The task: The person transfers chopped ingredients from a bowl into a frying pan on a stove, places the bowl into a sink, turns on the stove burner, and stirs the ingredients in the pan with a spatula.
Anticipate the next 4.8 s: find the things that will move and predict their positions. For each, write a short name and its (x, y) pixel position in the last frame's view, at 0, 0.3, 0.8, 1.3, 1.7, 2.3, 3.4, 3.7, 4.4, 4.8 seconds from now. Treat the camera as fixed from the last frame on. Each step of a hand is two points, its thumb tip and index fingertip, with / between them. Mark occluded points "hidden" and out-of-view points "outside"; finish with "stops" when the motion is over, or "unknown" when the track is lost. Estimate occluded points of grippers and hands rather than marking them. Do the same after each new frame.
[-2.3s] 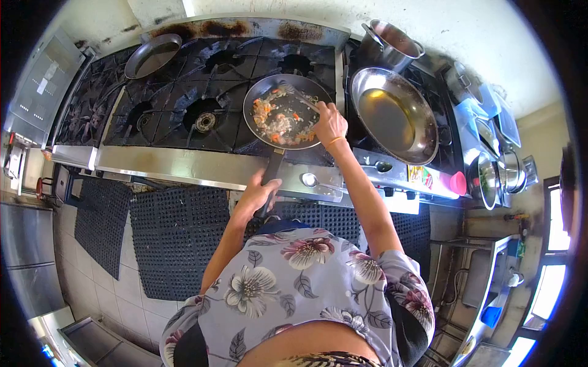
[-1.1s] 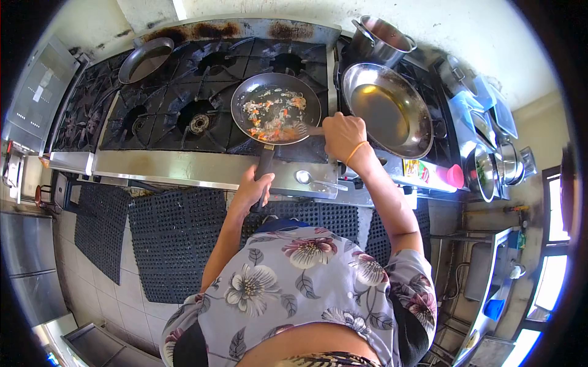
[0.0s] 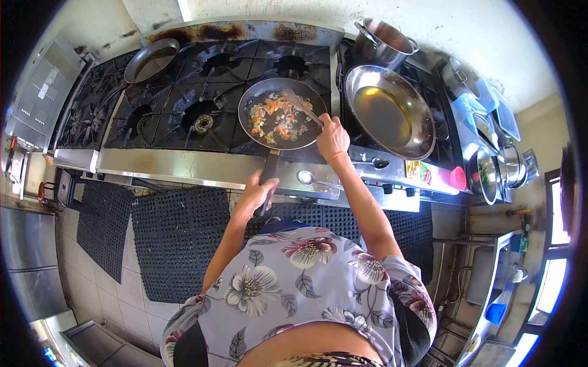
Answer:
slotted spoon spatula: (304, 108) (295, 126) (314, 109) (312, 107) (291, 101) (282, 137) (314, 103) (305, 104) (281, 134) (306, 112)
right hand: (324, 132)/(323, 120) (310, 138)/(304, 128) (331, 133)/(331, 124) (325, 131)/(326, 122) (310, 125)/(307, 114) (323, 145)/(313, 138) (332, 123)/(330, 116) (325, 128)/(323, 117) (321, 145)/(310, 139) (334, 133)/(328, 124)

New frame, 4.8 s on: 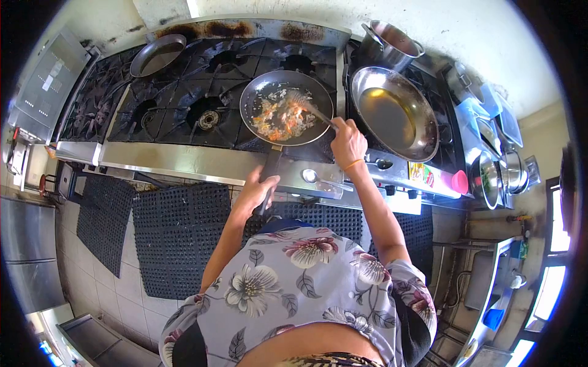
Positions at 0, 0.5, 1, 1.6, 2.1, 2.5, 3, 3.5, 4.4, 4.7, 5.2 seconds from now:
slotted spoon spatula: (313, 110) (295, 141) (325, 113) (329, 114) (328, 111) (299, 141) (322, 113) (302, 122) (326, 112) (310, 139) (322, 112)
right hand: (340, 132)/(334, 123) (331, 157)/(324, 149) (349, 134)/(346, 126) (352, 127)/(350, 123) (349, 123)/(349, 119) (329, 155)/(324, 146) (341, 134)/(339, 127) (322, 136)/(318, 128) (348, 135)/(345, 126) (339, 155)/(334, 148) (344, 132)/(341, 124)

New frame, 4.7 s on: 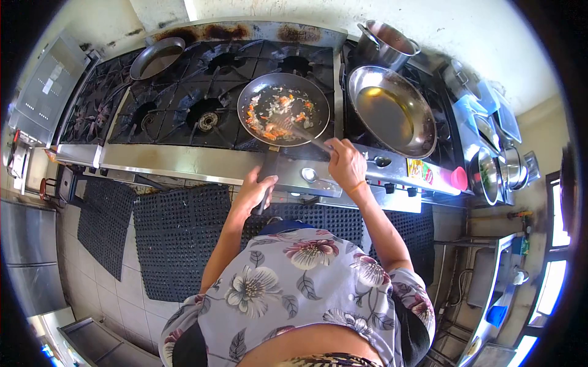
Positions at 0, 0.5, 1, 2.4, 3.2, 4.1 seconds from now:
slotted spoon spatula: (307, 136) (319, 110) (312, 138) (331, 125) (299, 139) (328, 127)
right hand: (336, 152)/(330, 145) (340, 130)/(338, 121) (336, 152)/(332, 146) (346, 147)/(347, 138) (330, 155)/(323, 148) (351, 139)/(349, 131)

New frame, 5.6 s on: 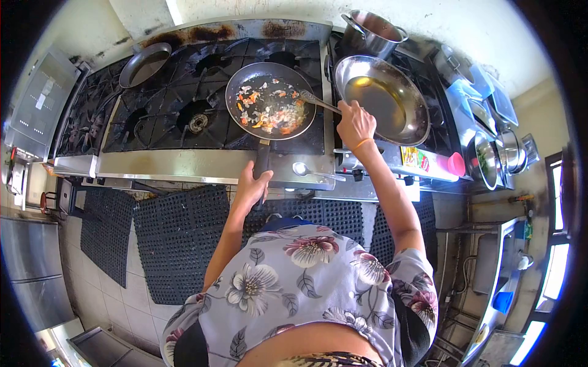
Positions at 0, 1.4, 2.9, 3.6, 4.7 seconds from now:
slotted spoon spatula: (322, 104) (290, 112) (288, 93) (296, 88) (303, 107)
right hand: (344, 113)/(344, 111) (311, 121)/(314, 115) (304, 107)/(304, 104) (310, 106)/(312, 102) (321, 130)/(324, 126)

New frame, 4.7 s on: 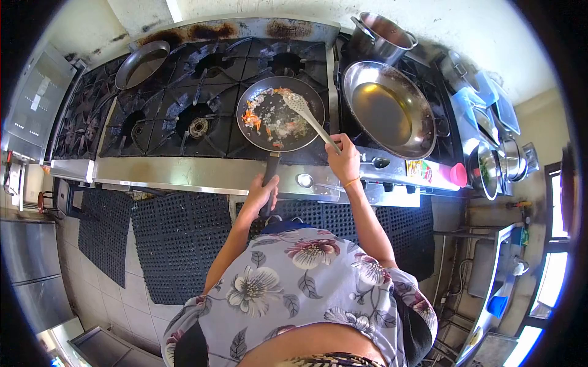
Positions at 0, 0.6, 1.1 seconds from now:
slotted spoon spatula: (311, 120) (316, 117) (290, 100)
right hand: (330, 146)/(333, 141) (333, 144)/(335, 132) (309, 127)/(307, 113)

